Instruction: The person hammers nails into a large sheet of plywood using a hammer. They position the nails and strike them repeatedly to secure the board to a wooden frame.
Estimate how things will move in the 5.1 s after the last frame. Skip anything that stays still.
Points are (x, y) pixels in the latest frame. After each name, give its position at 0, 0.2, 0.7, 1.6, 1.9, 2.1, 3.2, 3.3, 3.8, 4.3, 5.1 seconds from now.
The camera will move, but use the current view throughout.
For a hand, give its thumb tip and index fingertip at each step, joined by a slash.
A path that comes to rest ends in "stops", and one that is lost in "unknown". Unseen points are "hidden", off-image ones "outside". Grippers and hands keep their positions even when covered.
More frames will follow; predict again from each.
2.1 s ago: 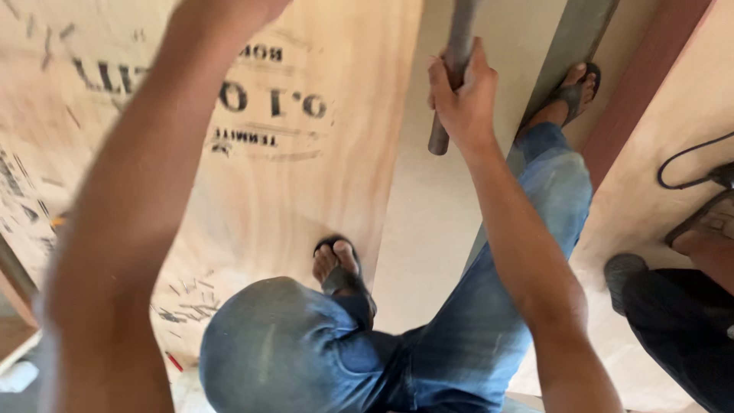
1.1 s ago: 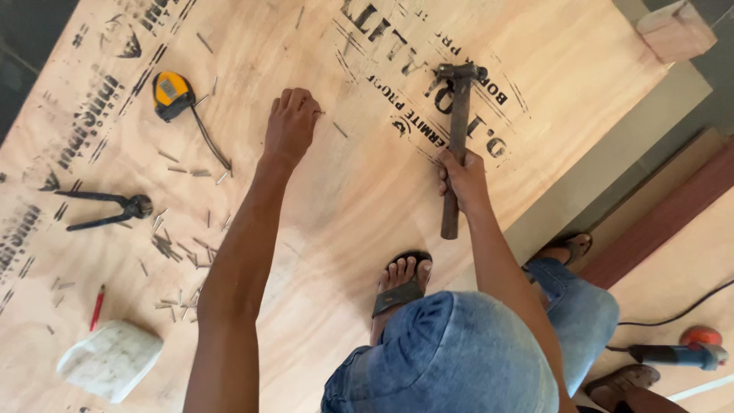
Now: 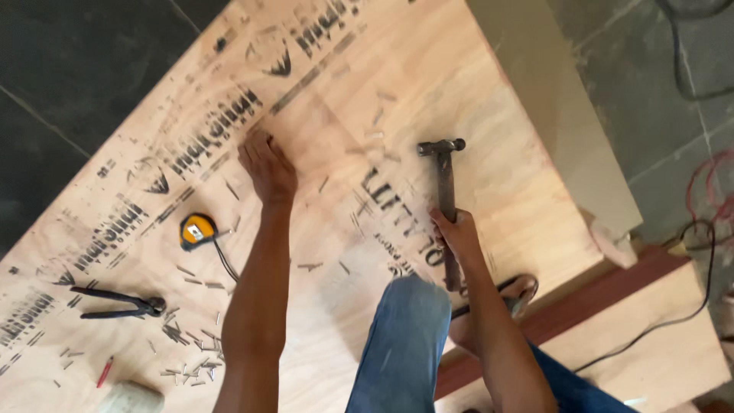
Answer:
ball-peen hammer with wooden handle: (446, 202) (445, 149) (428, 70) (443, 57) (443, 58) (441, 58) outside outside outside outside outside
left hand: (275, 142)/(269, 133) (274, 142)/(270, 135) (278, 122)/(275, 116) outside outside outside outside outside outside outside (402, 21)/outside
right hand: (430, 210)/(434, 226) (431, 164)/(439, 178) (415, 77)/(425, 98) (428, 63)/(432, 84) (426, 62)/(430, 85) (426, 63)/(430, 85) (462, 4)/outside outside (452, 3)/outside (469, 18)/(481, 13) (480, 13)/outside

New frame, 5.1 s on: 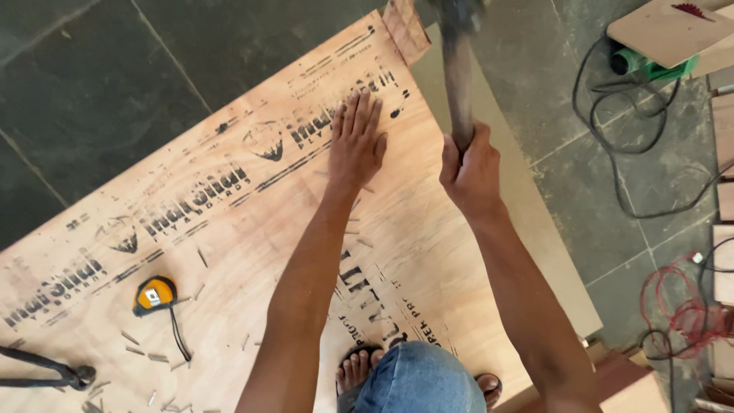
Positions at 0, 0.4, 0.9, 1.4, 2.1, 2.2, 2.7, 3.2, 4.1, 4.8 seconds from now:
ball-peen hammer with wooden handle: (460, 98) (443, 108) (456, 116) (432, 105) (441, 102) (442, 104) (419, 96) (410, 99) (405, 97) (479, 246)
left hand: (384, 132)/(377, 98) (386, 133)/(379, 100) (384, 131)/(376, 97) (383, 130)/(376, 96) (382, 132)/(374, 98) (382, 133)/(374, 99) (384, 131)/(375, 97) (381, 127)/(372, 93) (379, 133)/(372, 99) (361, 185)/(364, 180)
right hand: (448, 140)/(465, 131) (446, 145)/(462, 132) (446, 142)/(463, 131) (434, 138)/(453, 132) (432, 144)/(451, 133) (434, 143)/(452, 131) (419, 143)/(432, 108) (411, 143)/(422, 105) (410, 142)/(422, 103) (455, 275)/(459, 270)

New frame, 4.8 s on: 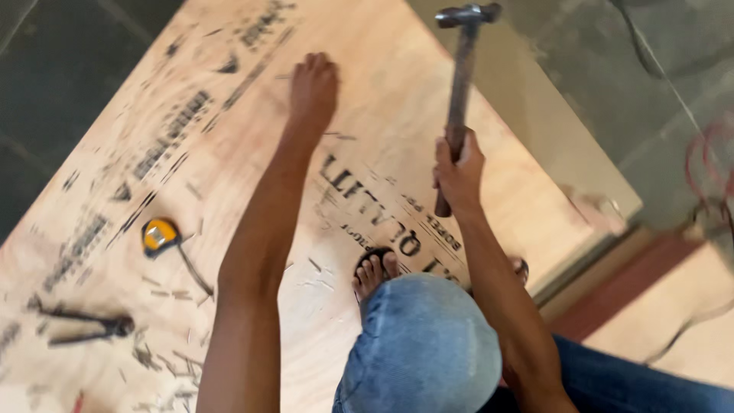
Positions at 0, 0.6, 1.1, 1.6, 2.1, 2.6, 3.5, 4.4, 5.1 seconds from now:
ball-peen hammer with wooden handle: (459, 101) (531, 185) (701, 342) (649, 338) (601, 304) (591, 294) (582, 285) (575, 275) (589, 304)
small steel nail: hidden (501, 144) (579, 225) (572, 205) (570, 213) stops
left hand: (331, 84)/(332, 78) (504, 146)/(516, 138) (578, 227)/(581, 222) (569, 211)/(572, 206) (566, 214)/(571, 208) (570, 212)/(576, 208) (573, 215)/(577, 212) (574, 215)/(578, 211) (567, 217)/(575, 212)
right hand: (439, 140)/(444, 136) (509, 204)/(512, 203) (685, 331)/(685, 342) (637, 331)/(629, 340) (590, 306)/(583, 310) (579, 302)/(576, 302) (566, 298)/(583, 295) (560, 288)/(574, 285) (576, 312)/(596, 313)

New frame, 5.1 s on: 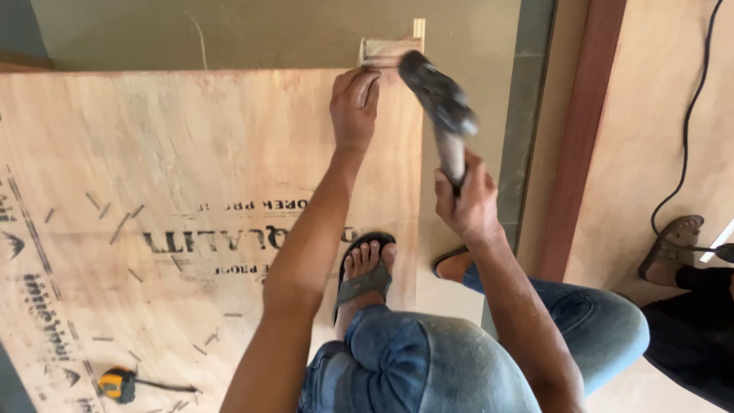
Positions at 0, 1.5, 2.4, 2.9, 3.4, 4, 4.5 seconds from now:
ball-peen hammer with wooden handle: (450, 155) (469, 182) (449, 171) (451, 174) (443, 156) (410, 131) (416, 132)
left hand: (376, 86)/(377, 74) (363, 159)/(371, 130) (366, 160)/(373, 131) (363, 158)/(370, 129) (365, 159)/(358, 120) stops
right hand: (445, 175)/(464, 157) (441, 189)/(449, 182) (434, 188)/(444, 180) (430, 188)/(443, 177) (433, 191)/(458, 174) (418, 168)/(420, 131) (421, 174)/(429, 135)

